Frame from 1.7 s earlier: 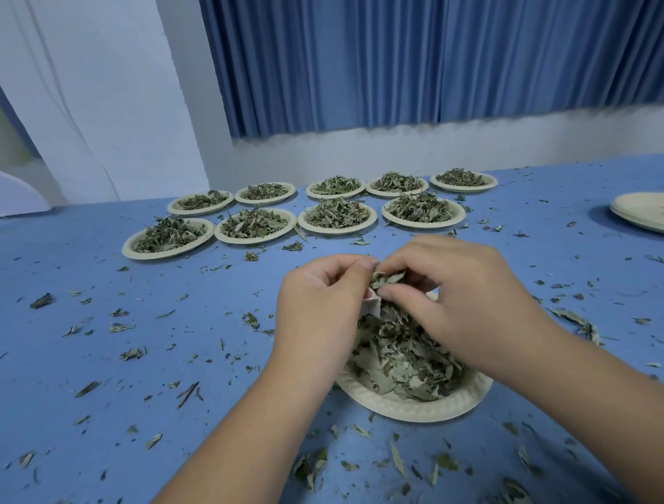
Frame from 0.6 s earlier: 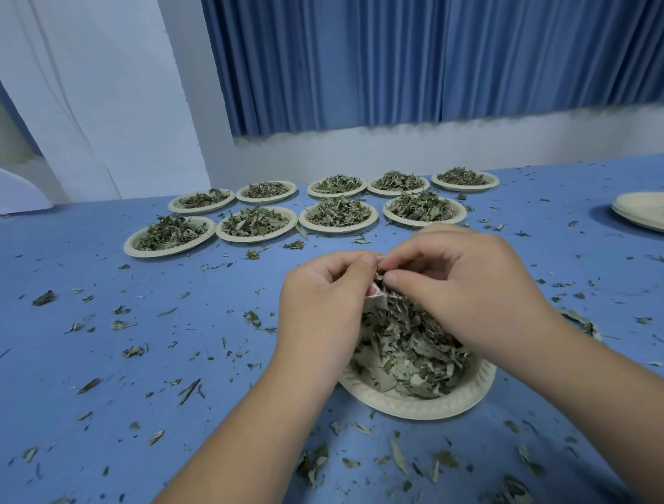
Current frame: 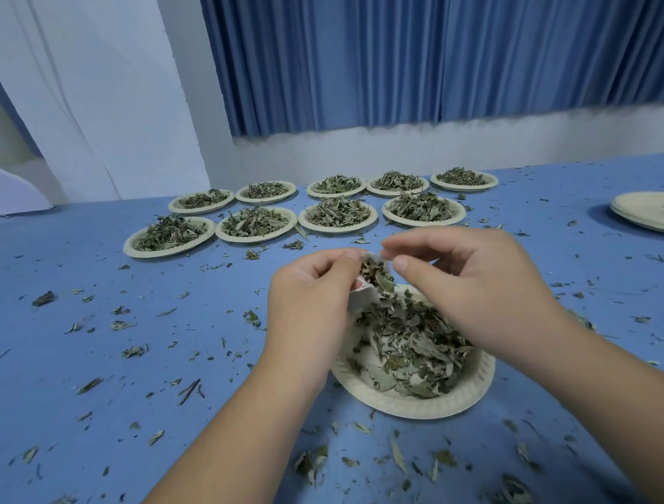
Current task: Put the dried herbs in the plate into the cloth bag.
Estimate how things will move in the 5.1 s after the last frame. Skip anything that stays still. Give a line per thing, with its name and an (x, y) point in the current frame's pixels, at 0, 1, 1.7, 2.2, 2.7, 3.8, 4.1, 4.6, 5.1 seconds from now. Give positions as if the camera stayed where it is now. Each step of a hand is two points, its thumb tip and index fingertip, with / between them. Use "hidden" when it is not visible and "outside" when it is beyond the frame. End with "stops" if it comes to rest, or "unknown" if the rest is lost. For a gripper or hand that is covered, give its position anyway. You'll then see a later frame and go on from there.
small white cloth bag: (362, 293) (373, 291) (376, 295) (378, 295) (372, 283) (354, 271) (358, 269) (347, 276) (357, 286)
clump of dried herbs: (376, 274) (376, 267) (383, 272) (380, 278) (380, 257) hidden hidden hidden hidden
left hand: (355, 253)/(373, 257) (363, 251)/(379, 259) (372, 252)/(387, 257) (371, 254)/(390, 257) (363, 245)/(385, 251) (335, 234)/(357, 234) (344, 235)/(370, 238) (327, 234)/(344, 243) (349, 240)/(371, 244)
right hand: (391, 257)/(377, 247) (382, 286)/(378, 286) (393, 288)/(388, 290) (383, 287)/(375, 281) (364, 281)/(353, 260) (342, 269)/(324, 254) (354, 281)/(332, 260) (349, 264)/(348, 254) (346, 252)/(349, 250)

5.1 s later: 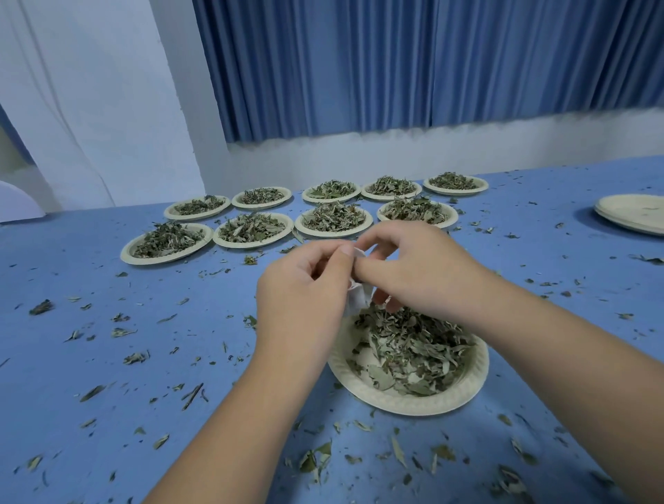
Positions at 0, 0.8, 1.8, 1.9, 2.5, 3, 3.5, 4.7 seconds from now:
small white cloth bag: (356, 289) (380, 295) (372, 290) (369, 292) (381, 298) (389, 298) (393, 297) (335, 255)
left hand: (348, 245)/(370, 248) (368, 258)/(384, 260) (361, 257)/(380, 265) (364, 254)/(382, 263) (373, 262)/(391, 270) (375, 263)/(392, 273) (380, 264)/(398, 276) (314, 232)/(331, 239)
right hand: (345, 257)/(348, 254) (375, 269)/(359, 265) (363, 271)/(360, 269) (364, 267)/(358, 268) (375, 284)/(360, 278) (393, 306)/(371, 283) (375, 294)/(372, 268) (435, 381)/(392, 295)

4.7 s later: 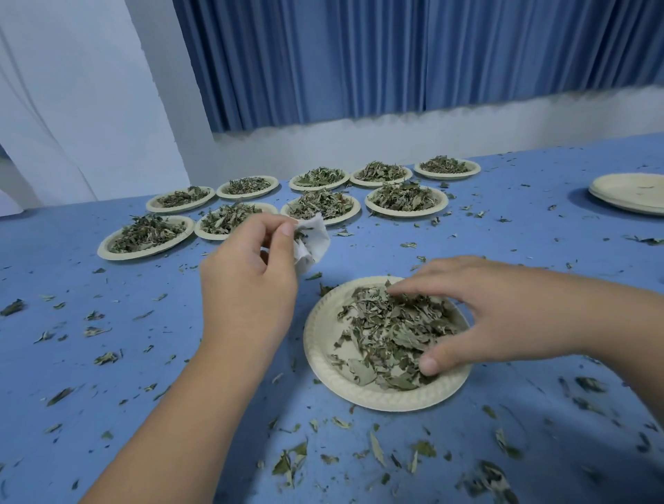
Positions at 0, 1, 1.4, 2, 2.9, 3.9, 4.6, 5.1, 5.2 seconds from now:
small white cloth bag: (309, 244) (310, 290) (313, 288) (326, 286) (333, 281) (326, 273) (333, 276) stops
clump of dried herbs: hidden (396, 347) (396, 348) (399, 343) (391, 272) (397, 292) (401, 281) (400, 276) (399, 276)
left hand: (286, 220)/(303, 227) (324, 312)/(313, 353) (305, 289)/(313, 333) (325, 300)/(319, 323) (330, 278)/(316, 313) (348, 271)/(342, 318) (377, 287)/(360, 335) (381, 289)/(381, 328) (382, 288)/(382, 329)
right hand: (414, 375)/(373, 285) (382, 374)/(367, 333) (378, 372)/(362, 324) (395, 340)/(365, 334) (393, 284)/(387, 266) (390, 289)/(366, 279) (377, 282)/(386, 270) (389, 282)/(377, 262) (382, 283)/(378, 258)

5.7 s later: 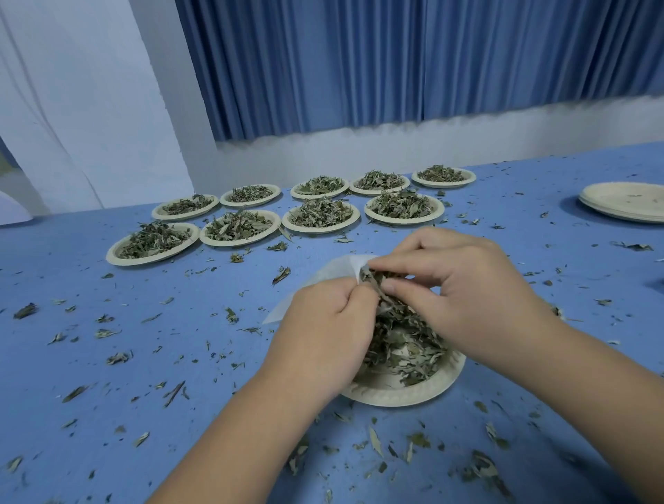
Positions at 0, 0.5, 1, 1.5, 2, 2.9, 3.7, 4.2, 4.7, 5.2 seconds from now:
small white cloth bag: (330, 275) (336, 270) (325, 279) (331, 270) (320, 267) (331, 272) (301, 246) (305, 266) (315, 278) (318, 286)
clump of dried herbs: (382, 284) (380, 286) (385, 280) (355, 272) hidden hidden hidden hidden hidden hidden
clump of dried herbs: hidden hidden hidden hidden hidden hidden hidden (367, 341) (351, 355) (362, 346)
left hand: (367, 279)/(355, 319) (356, 278)/(349, 318) (367, 283)/(351, 322) (338, 273)/(334, 306) (323, 275)/(316, 301) (330, 276)/(315, 303) (287, 258)/(292, 281) (293, 274)/(282, 301) (296, 267)/(285, 294) (306, 270)/(316, 311)
right hand: (383, 284)/(366, 263) (369, 299)/(354, 273) (376, 286)/(367, 286) (357, 263)/(351, 245) (319, 274)/(321, 273) (326, 276)/(324, 272) (339, 303)/(340, 273) (347, 363)/(324, 320) (348, 363)/(318, 352) (343, 349)/(336, 346)

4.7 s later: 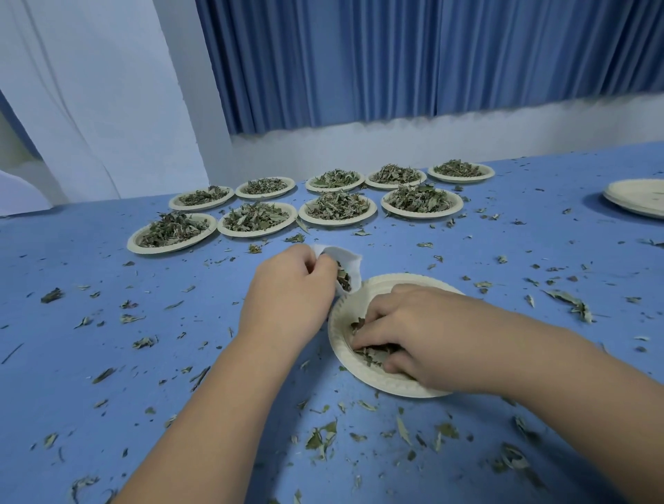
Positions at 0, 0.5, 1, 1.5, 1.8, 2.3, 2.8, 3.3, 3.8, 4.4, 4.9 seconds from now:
small white cloth bag: (340, 268) (342, 276) (351, 270) (348, 265) (350, 261) (349, 262) (351, 263) (359, 262) stops
clump of dried herbs: (376, 346) (388, 337) (401, 282) (386, 274) (383, 270) (385, 278) (393, 270) (389, 269) stops
left hand: (321, 257)/(311, 283) (330, 260)/(340, 301) (342, 271)/(326, 298) (361, 274)/(356, 303) (361, 257)/(371, 296) (372, 259)/(375, 306) (376, 266)/(364, 309) (373, 264)/(369, 305) (370, 258)/(380, 303) stops
right hand: (373, 353)/(341, 342) (369, 339)/(360, 336) (400, 281)/(392, 265) (379, 286)/(382, 264) (384, 275)/(379, 264) (378, 265)/(369, 275) (385, 278)/(375, 266) (380, 269)/(376, 251) (394, 251)/(381, 246) (378, 272)/(381, 260) (377, 283)/(379, 268)

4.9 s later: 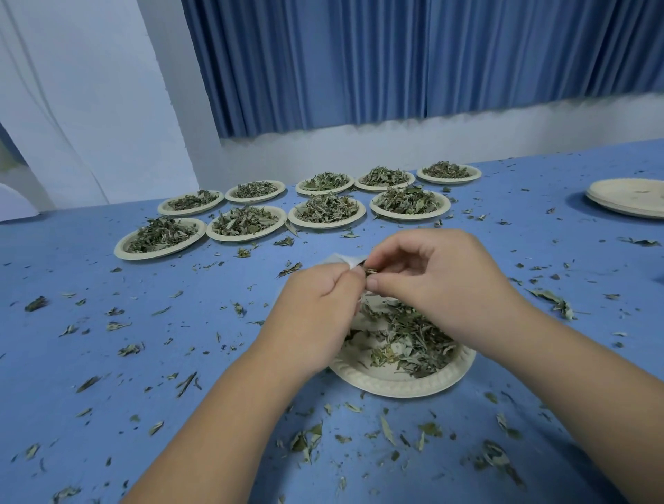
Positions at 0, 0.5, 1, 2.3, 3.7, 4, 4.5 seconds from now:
small white cloth bag: (345, 264) (348, 262) (344, 256) (338, 245) (323, 262) (321, 261) (327, 265)
clump of dried herbs: (370, 272) (366, 271) (353, 251) hidden hidden hidden hidden
left hand: (358, 262)/(358, 308) (363, 262)/(346, 309) (335, 265)/(312, 292) (325, 265)/(308, 291) (296, 243)/(324, 239) (298, 240)/(323, 240) (299, 247)/(322, 247)
right hand: (360, 285)/(362, 271) (357, 270)/(363, 258) (336, 275)/(334, 261) (331, 256)/(348, 253) (313, 259)/(310, 257) (321, 281)/(301, 254) (312, 262)/(322, 258)

